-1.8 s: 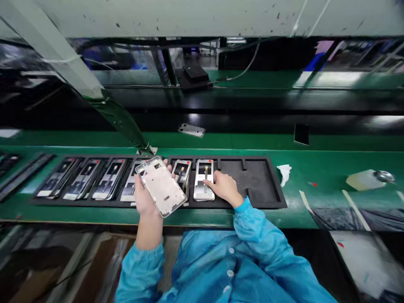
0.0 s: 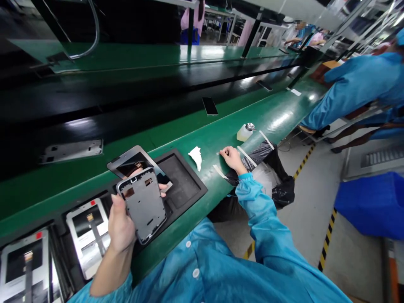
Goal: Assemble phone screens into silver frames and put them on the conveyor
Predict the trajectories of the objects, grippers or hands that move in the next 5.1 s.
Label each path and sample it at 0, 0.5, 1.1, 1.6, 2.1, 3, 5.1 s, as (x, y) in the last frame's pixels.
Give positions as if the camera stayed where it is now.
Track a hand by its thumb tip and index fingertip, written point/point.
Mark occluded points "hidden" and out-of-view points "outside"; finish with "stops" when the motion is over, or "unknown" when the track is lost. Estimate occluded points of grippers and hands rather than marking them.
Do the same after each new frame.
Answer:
silver phone frame: (143, 206) (123, 258) hidden hidden hidden hidden outside
phone screen with flex cable: (139, 168) (152, 183) (192, 196) (189, 193) (167, 190) (162, 196) (131, 229)
clear protective film with red tab: (225, 160) (216, 171) (245, 237) hidden hidden hidden hidden
left hand: (108, 193)/(147, 178) (64, 233)/(157, 220) unknown
right hand: (220, 152)/(221, 155) (204, 160)/(194, 169) (195, 212)/(176, 219) (193, 219)/(166, 219) (179, 221)/(155, 224) (159, 201)/(158, 193) outside

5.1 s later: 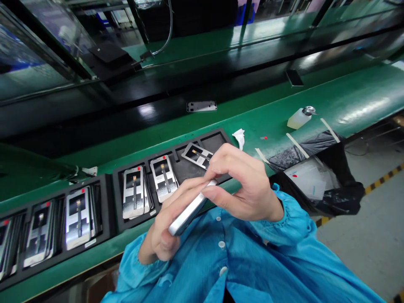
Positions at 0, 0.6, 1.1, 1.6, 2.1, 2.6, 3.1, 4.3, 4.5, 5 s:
silver phone frame: (191, 210) (191, 216) (191, 221) (197, 223) (198, 224) (198, 225) (197, 226) (180, 226) (168, 226) (153, 202)
phone screen with flex cable: (198, 157) (198, 157) (198, 157) (198, 157) (198, 157) (198, 157) (198, 157) (200, 155) (202, 157) (224, 145)
white wiping cloth: (239, 138) (238, 136) (232, 146) (231, 173) (225, 179) (223, 175) (220, 172) (253, 151) stops
right hand: (194, 193)/(204, 193) (234, 141)/(234, 142) (241, 136)/(241, 137) (212, 192)/(217, 184) (212, 188)/(211, 182) (207, 190)/(202, 184) (204, 193)/(209, 173) (208, 162)/(208, 157) (205, 166)/(214, 156) (220, 149)/(220, 144)

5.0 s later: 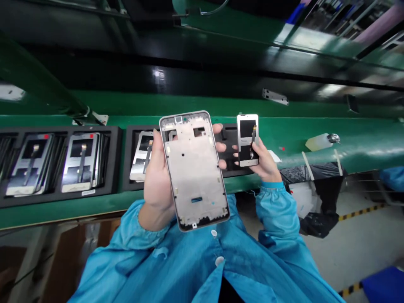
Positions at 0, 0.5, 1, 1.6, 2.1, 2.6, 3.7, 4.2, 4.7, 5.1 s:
silver phone frame: (194, 171) (199, 146) (221, 143) (231, 145) (240, 161) (259, 164) (280, 161) (276, 158) (271, 150) (262, 177)
phone screen with flex cable: (248, 141) (278, 151) (263, 174) (258, 162) (241, 149) (254, 157) (248, 161) (253, 157) (271, 153) (259, 178)
left hand: (157, 129)/(218, 128) (157, 106)/(206, 107) (202, 124)/(206, 89) (220, 148)/(220, 100) (243, 169)/(236, 118) (272, 168)/(273, 127) (277, 176)/(297, 139) (278, 175)/(289, 140) (293, 166)/(294, 128) (261, 139)/(274, 151)
right hand: (248, 142)/(244, 138) (271, 185)/(258, 148) (258, 198)/(256, 158) (257, 198)/(254, 148) (233, 192)/(241, 135) (241, 195)/(230, 144) (233, 204)/(232, 150) (240, 198)/(231, 153) unknown

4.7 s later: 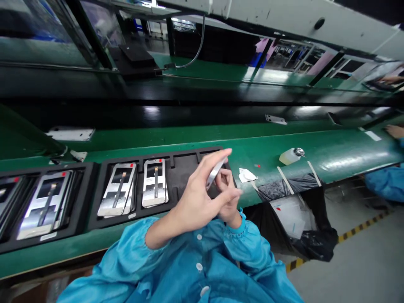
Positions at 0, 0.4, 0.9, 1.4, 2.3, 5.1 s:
silver phone frame: (216, 175) (209, 201) (208, 214) (192, 209) (189, 170) (242, 124)
phone screen with flex cable: (218, 178) (210, 202) (208, 216) (192, 210) (189, 170) (242, 124)
silver phone frame: (276, 120) (276, 120) (276, 120) (276, 120) (276, 120) (291, 118)
left hand: (235, 188)/(232, 154) (195, 168)/(225, 175) (204, 185)/(223, 184) (120, 189)/(176, 173) (186, 144)/(183, 132) (292, 114)/(284, 106)

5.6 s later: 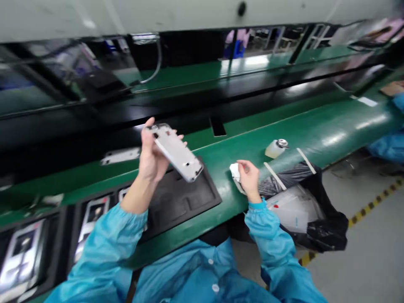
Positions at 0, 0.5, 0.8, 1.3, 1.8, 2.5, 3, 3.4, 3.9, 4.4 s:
white wiping cloth: (235, 172) (220, 172) stops
silver phone frame: (177, 152) outside outside (104, 271) (126, 262) (115, 242) (111, 252) (114, 290) outside outside
phone screen with flex cable: (125, 196) (125, 196) (133, 219) (114, 216) (125, 223) (129, 195) (122, 202) (63, 244) (18, 278) (57, 259)
clear protective film with red tab: hidden (143, 208) (141, 210) (128, 206) (142, 207) (245, 170) (251, 176) (249, 179) hidden hidden
left hand: (149, 127)/(154, 119) (26, 280)/(78, 240) (55, 264)/(102, 239) (103, 227)/(137, 211) (145, 255)/(148, 213) (119, 220)/(144, 193) (90, 215)/(150, 190) (36, 248)/(136, 201) outside/(135, 212) (6, 266)/(126, 205)
right hand: (238, 162)/(233, 162) (147, 203)/(160, 197) (144, 205)/(156, 207) (128, 215)/(147, 206) (131, 207)/(144, 198) (241, 159)/(246, 166) (244, 165)/(248, 168) (242, 158)/(247, 164) (143, 270)/(141, 248) (143, 253)/(153, 250)

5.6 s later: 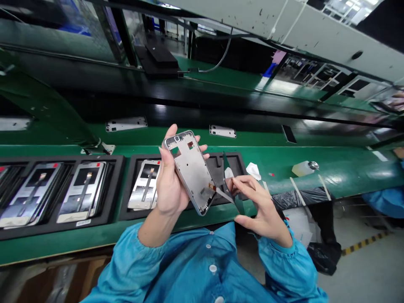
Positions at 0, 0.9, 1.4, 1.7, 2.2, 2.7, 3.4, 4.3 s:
silver phone frame: (191, 172) (209, 182) (207, 182) (201, 180) (219, 202) (225, 201) (217, 194) (213, 174)
phone screen with flex cable: (230, 183) (216, 170) (209, 178) (203, 180) (220, 203) (225, 202) (217, 195) (213, 174)
left hand: (161, 140)/(174, 123) (209, 176)/(203, 146) (208, 180)/(206, 149) (194, 163)/(202, 147) (208, 164)/(226, 170) (214, 167)/(229, 169) (213, 154)/(223, 160) (186, 129)/(213, 135)
right hand: (233, 217)/(230, 180) (213, 204)/(215, 164) (207, 212)/(209, 170) (201, 200)/(205, 170) (235, 160)/(209, 176) (241, 164)/(225, 187) (237, 154)/(227, 180) (217, 206)/(212, 217)

